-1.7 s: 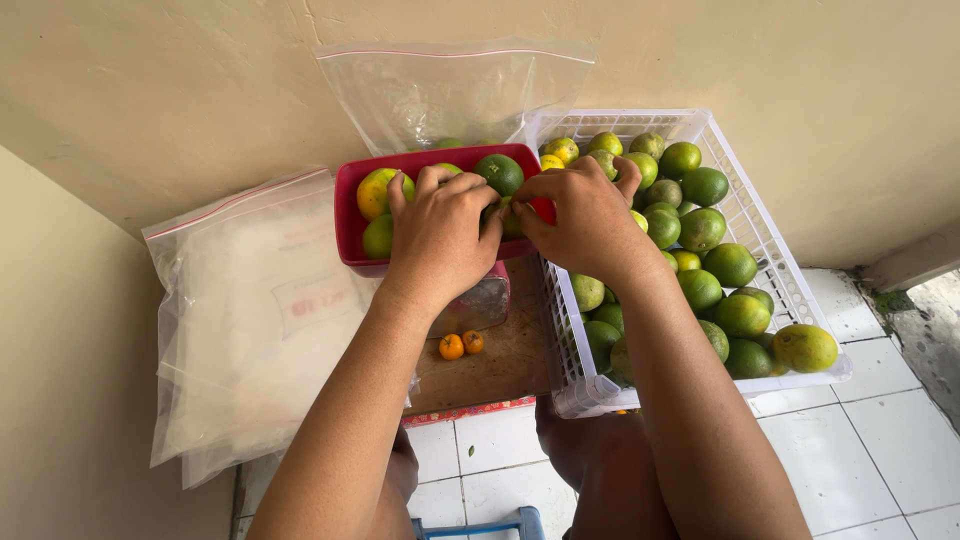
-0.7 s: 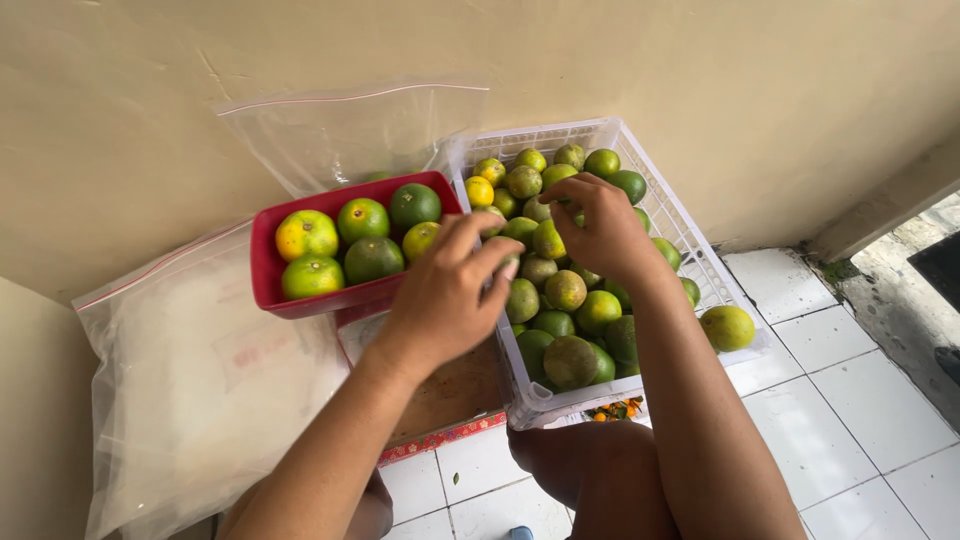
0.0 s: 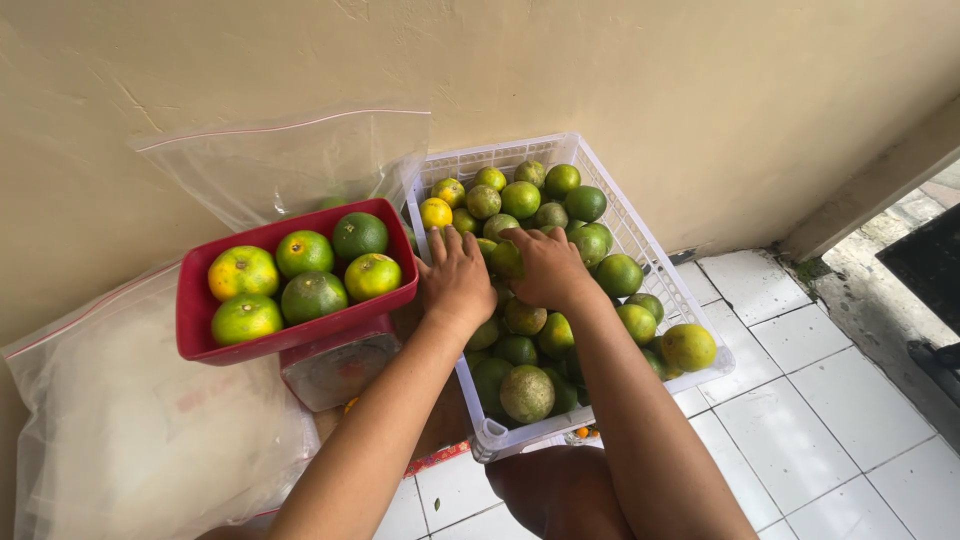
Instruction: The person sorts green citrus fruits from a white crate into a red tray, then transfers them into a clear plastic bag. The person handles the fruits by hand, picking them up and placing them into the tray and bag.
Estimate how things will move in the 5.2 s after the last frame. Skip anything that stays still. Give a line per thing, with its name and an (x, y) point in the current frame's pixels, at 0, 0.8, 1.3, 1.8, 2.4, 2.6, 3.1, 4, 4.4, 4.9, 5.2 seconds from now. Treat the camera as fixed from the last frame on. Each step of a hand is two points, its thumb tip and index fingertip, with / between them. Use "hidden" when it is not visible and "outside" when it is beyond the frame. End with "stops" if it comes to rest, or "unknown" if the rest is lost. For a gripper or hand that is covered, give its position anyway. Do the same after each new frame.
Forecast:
mottled pale green citrus: hidden (472, 258) (484, 251) (493, 240) (503, 234) (494, 238) (481, 236) (489, 241) (488, 240) (485, 237) (477, 232)
small yellowish-green citrus: (507, 258) (557, 218) (555, 214) (531, 212) stops
brown-speckled green citrus: (523, 315) (523, 315) (523, 315) (523, 315) (523, 315) (523, 315) (523, 315) (523, 315) (523, 315) (522, 311) (527, 254)
left hand: (472, 278)/(467, 238) (486, 290)/(470, 259) (466, 235)/(478, 230) (504, 266)/(483, 218) (487, 240)/(492, 207) (506, 249)/(486, 217) (470, 228)/(469, 229) (484, 233)/(480, 227) (479, 231)/(484, 220) (477, 233)/(474, 218) (463, 227)/(466, 211)
right hand: (509, 285)/(504, 237) (540, 225)/(569, 195) (548, 224)/(566, 196) (485, 249)/(491, 213) (531, 217)/(524, 223) (516, 221)/(519, 230) (597, 206)/(591, 195) (494, 235)/(494, 212) (508, 226)/(498, 217) (525, 339)/(522, 294) (528, 240)/(524, 252)

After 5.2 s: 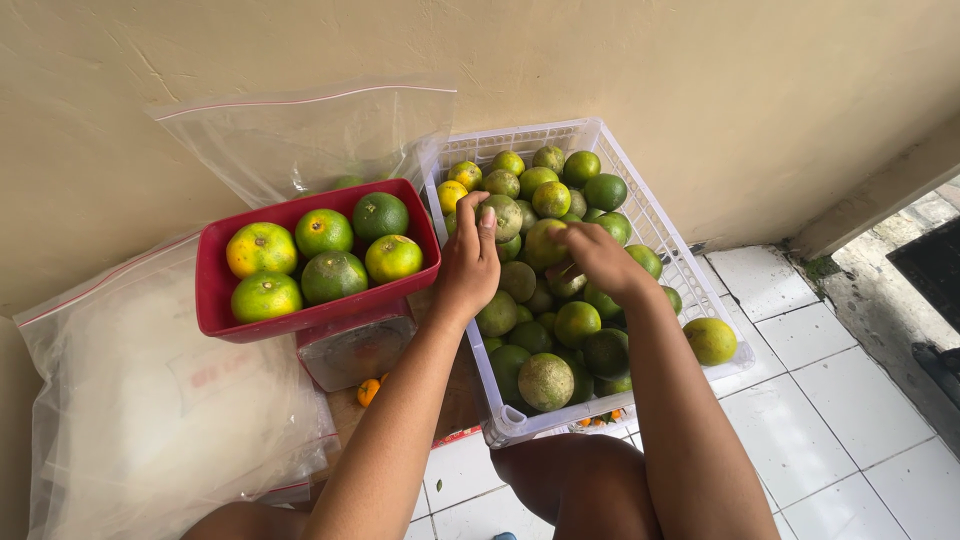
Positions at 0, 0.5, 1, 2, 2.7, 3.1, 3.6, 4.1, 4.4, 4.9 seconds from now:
mottled pale green citrus: (499, 219) (502, 224) (503, 226) (508, 224) (514, 222) (517, 206) (393, 214) (360, 226) stops
brown-speckled green citrus: (547, 243) (569, 237) (543, 252) hidden hidden hidden (531, 248) stops
left hand: (485, 212)/(488, 197) (482, 213)/(494, 203) (483, 213)/(492, 201) (485, 214)/(494, 203) (520, 231)/(509, 198) (517, 274)/(497, 189) (327, 238)/(352, 181) (300, 265)/(325, 225) (293, 267)/(322, 221) (320, 254)/(333, 214)
right hand: (550, 229)/(542, 242) (587, 203)/(548, 233) (526, 236)/(532, 232) (516, 237)/(517, 196) (531, 202)/(515, 194) (500, 222)/(531, 181) (385, 245)/(391, 179) (342, 259)/(346, 200) (357, 248)/(355, 201) (358, 254)/(342, 205)

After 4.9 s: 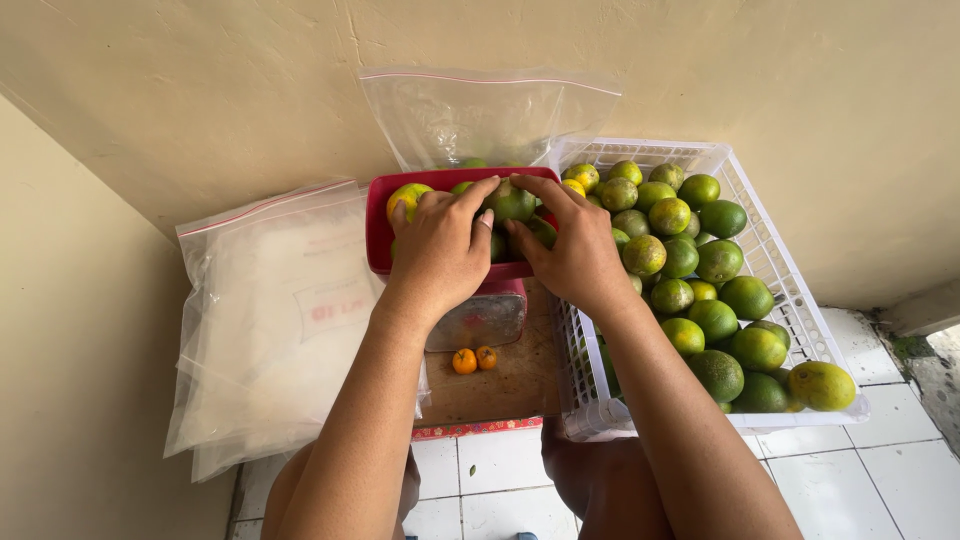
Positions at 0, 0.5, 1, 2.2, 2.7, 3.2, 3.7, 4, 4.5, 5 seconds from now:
clear zip bag: (281, 310) (281, 310) (281, 310) (281, 310) (281, 310) (301, 321) (284, 331) (250, 313) (227, 270) (267, 289)
left hand: (482, 218)/(495, 185) (489, 218)/(497, 179) (490, 220)/(496, 181) (314, 235)/(321, 200) (296, 306)/(273, 286) (313, 313)/(278, 287) (289, 252)/(271, 269) (271, 241)/(282, 262) (239, 247)/(246, 214) (285, 307)/(327, 297)
right hand: (511, 225)/(510, 178) (508, 232)/(518, 183) (511, 231)/(519, 179) (374, 243)/(361, 223) (345, 353)/(344, 306) (359, 345)/(362, 303) (349, 336)/(297, 302) (315, 331)/(263, 328) (309, 323)/(270, 270) (327, 225)/(371, 181)

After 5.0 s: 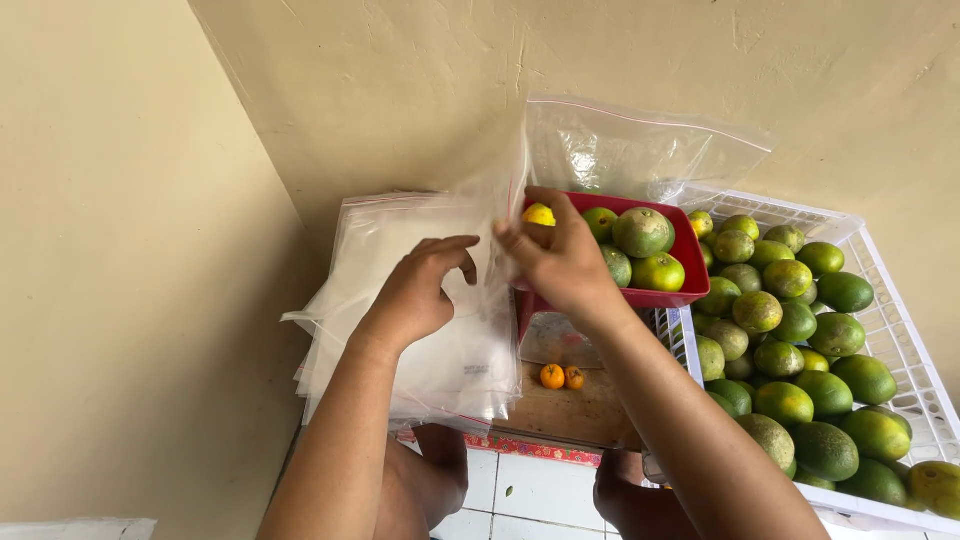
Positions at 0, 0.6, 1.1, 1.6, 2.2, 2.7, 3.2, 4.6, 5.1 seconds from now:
mottled pale green citrus: (642, 233) (642, 233) (642, 233) (642, 233) (642, 233) (642, 233) (637, 228) (446, 316) hidden
clear zip bag: (435, 270) (404, 284) (405, 293) (461, 255) (451, 249) (472, 254) (476, 256) (440, 286) (473, 276)
left hand: (427, 289)/(467, 288) (498, 323)/(462, 291) (467, 274)/(460, 271) (509, 260)/(498, 271) (393, 232)/(382, 223) (438, 235)/(436, 211) (441, 216)/(446, 194) (407, 238)/(423, 223) (417, 225)/(433, 208)
right hand: (497, 224)/(528, 193) (491, 250)/(488, 233) (485, 259)/(486, 247) (493, 229)/(506, 238) (538, 233)/(544, 197) (530, 244)/(534, 200) (609, 245)/(635, 199) (479, 326)/(461, 309) (513, 252)/(500, 235)

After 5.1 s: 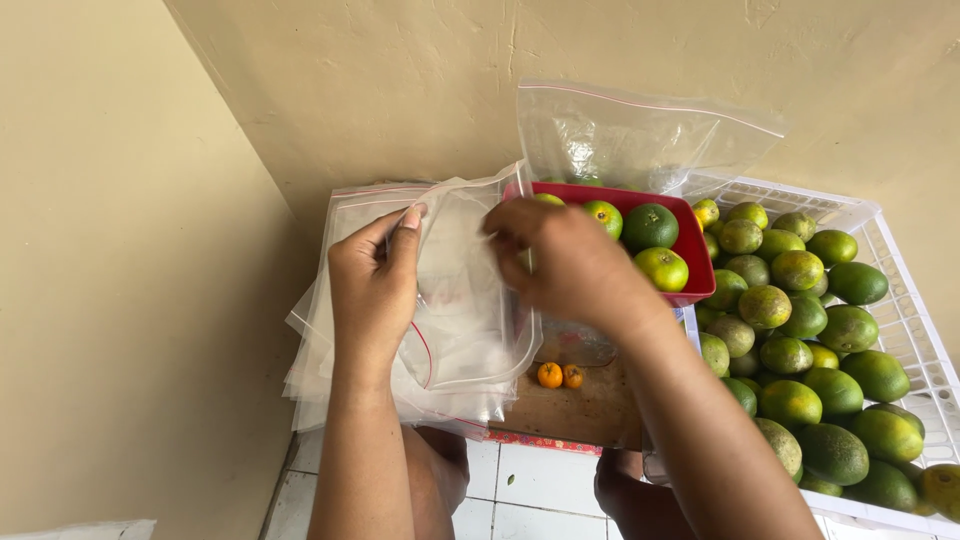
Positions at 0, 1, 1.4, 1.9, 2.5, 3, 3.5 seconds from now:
glossy yellow-green citrus: (554, 245) (569, 208) (460, 299) (458, 345) (413, 307) hidden hidden
clear zip bag: (450, 293) (454, 288) (446, 294) (442, 311) (450, 307) stops
left hand: (398, 227)/(415, 207) (417, 217)/(428, 196) (411, 228)/(428, 211) (401, 232)/(421, 216) (409, 224)/(425, 207) (406, 219)/(421, 199) (421, 217)/(439, 199)
right hand: (503, 253)/(488, 235) (551, 238)/(570, 175) (457, 338)/(437, 270) (459, 371)/(451, 329) (445, 340)/(437, 298) (549, 225)/(549, 193) (553, 242)/(550, 195)

